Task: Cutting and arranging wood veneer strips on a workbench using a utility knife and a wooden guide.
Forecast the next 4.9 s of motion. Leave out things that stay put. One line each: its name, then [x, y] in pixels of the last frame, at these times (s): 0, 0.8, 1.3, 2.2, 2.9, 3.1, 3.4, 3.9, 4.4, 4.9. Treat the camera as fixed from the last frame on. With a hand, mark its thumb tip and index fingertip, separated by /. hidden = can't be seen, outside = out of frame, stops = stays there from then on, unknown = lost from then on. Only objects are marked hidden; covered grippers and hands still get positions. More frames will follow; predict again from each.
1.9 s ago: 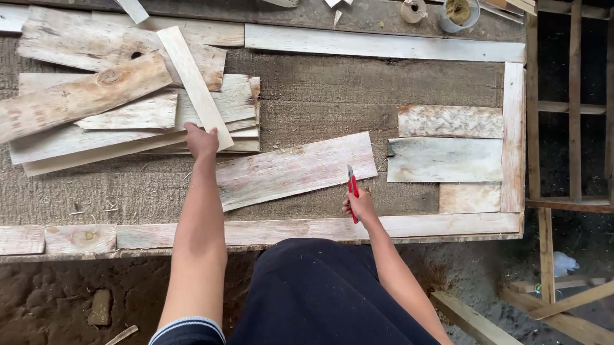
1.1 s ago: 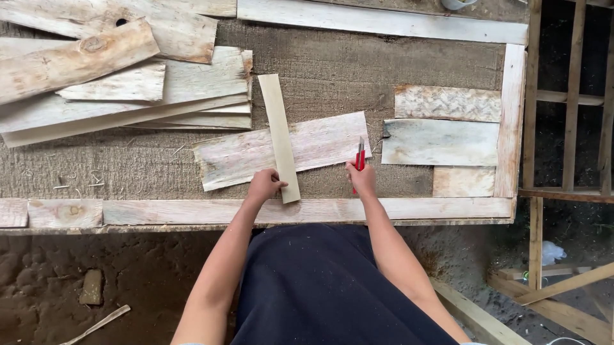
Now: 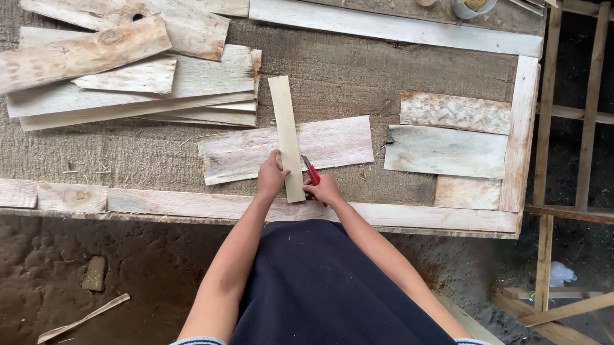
red utility knife: [314, 177] [316, 178] [316, 178] [315, 176] [317, 170] [311, 147] [305, 140] [301, 138] [302, 144] [308, 187]
left hand: [289, 173]/[280, 153] [292, 174]/[282, 147] [292, 174]/[282, 147] [298, 170]/[295, 142] [297, 170]/[290, 138] stops
right hand: [304, 189]/[304, 185] [305, 188]/[306, 184] [306, 188]/[306, 185] [305, 188]/[305, 184] [308, 176]/[312, 174] [303, 158]/[310, 150] [300, 147]/[306, 144] [295, 147]/[302, 144] [296, 154]/[304, 150] [301, 199]/[309, 193]

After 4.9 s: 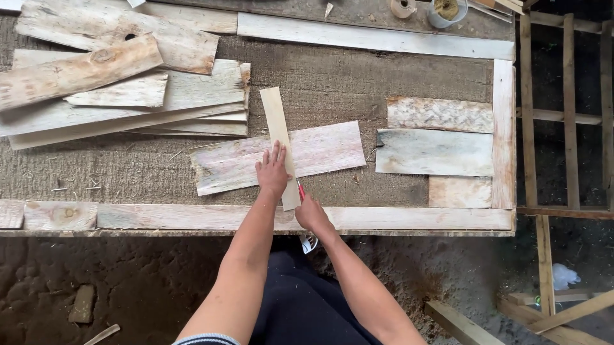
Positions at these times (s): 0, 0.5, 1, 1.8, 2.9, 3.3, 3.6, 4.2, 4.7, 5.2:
red utility knife: [302, 196] [305, 163] [294, 147] [299, 181] [295, 146] [293, 149] [298, 178] [307, 176] [297, 148] [294, 145]
right hand: [296, 209]/[304, 203] [300, 169]/[306, 172] [289, 152]/[297, 154] [293, 192]/[300, 191] [291, 151]/[298, 151] [284, 158]/[293, 158] [295, 186]/[300, 187] [301, 185]/[304, 187] [294, 154]/[300, 155] [288, 149]/[297, 152]

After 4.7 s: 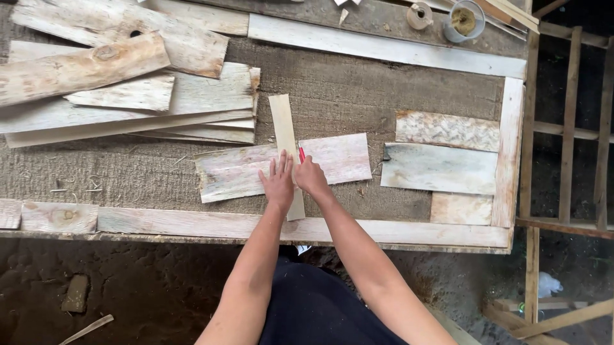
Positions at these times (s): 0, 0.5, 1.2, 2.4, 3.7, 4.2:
narrow pale wooden guide strip: [287, 157] [286, 157] [287, 159] [288, 157] [304, 84] [311, 74]
red utility knife: [303, 159] [300, 156] [303, 185] [326, 197] [349, 190] [365, 179]
wide pinkish veneer sheet: [284, 168] [284, 168] [284, 168] [284, 168] [287, 168] [301, 161]
left hand: [295, 188]/[291, 157] [293, 188]/[290, 158] [291, 187]/[290, 157] [303, 191]/[284, 162] [288, 168]/[286, 147] [299, 136]/[289, 134]
right hand: [300, 166]/[306, 165] [295, 161]/[303, 162] [293, 188]/[303, 190] [316, 190]/[316, 192] [337, 184]/[337, 187] [356, 166]/[360, 175]

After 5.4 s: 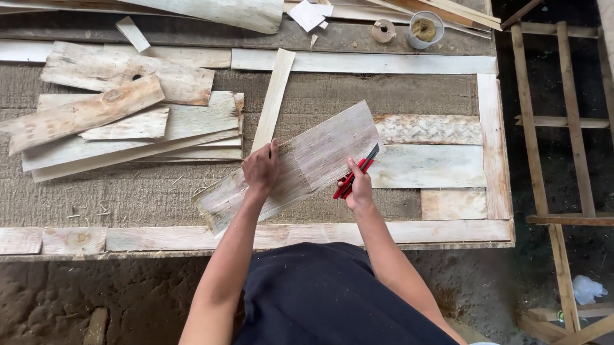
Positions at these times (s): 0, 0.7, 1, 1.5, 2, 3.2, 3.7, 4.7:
red utility knife: [356, 172] [343, 176] [322, 189] [335, 178] [335, 168] [335, 177] [297, 155] [297, 159]
wide pinkish veneer sheet: [290, 168] [294, 165] [296, 174] [306, 182] [307, 185] [288, 166] stops
left hand: [277, 143]/[272, 160] [269, 136]/[270, 157] [271, 138]/[281, 156] [307, 166]/[296, 174] [320, 180]/[306, 184] [282, 199]/[280, 159] stops
right hand: [348, 157]/[351, 166] [336, 162]/[337, 169] [311, 174]/[308, 183] [330, 155]/[324, 170] [324, 167]/[329, 173] [327, 175]/[329, 179] [297, 158]/[301, 162] [297, 166]/[301, 168]

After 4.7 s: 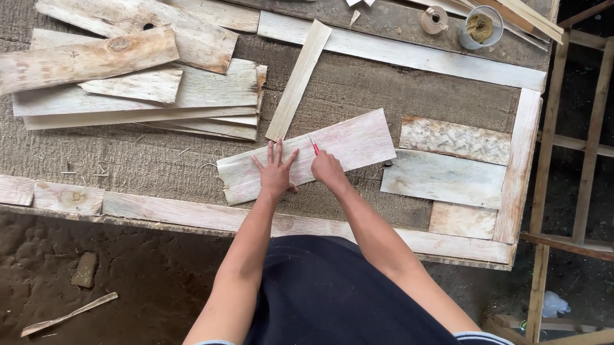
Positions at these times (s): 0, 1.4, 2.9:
red utility knife: [318, 153] [343, 203] [380, 174]
wide pinkish veneer sheet: [308, 157] [308, 157] [333, 150]
left hand: [296, 192]/[299, 151] [297, 193]/[296, 150] [318, 138]/[305, 133]
right hand: [317, 161]/[320, 162] [336, 200]/[336, 204] [375, 159]/[374, 166]

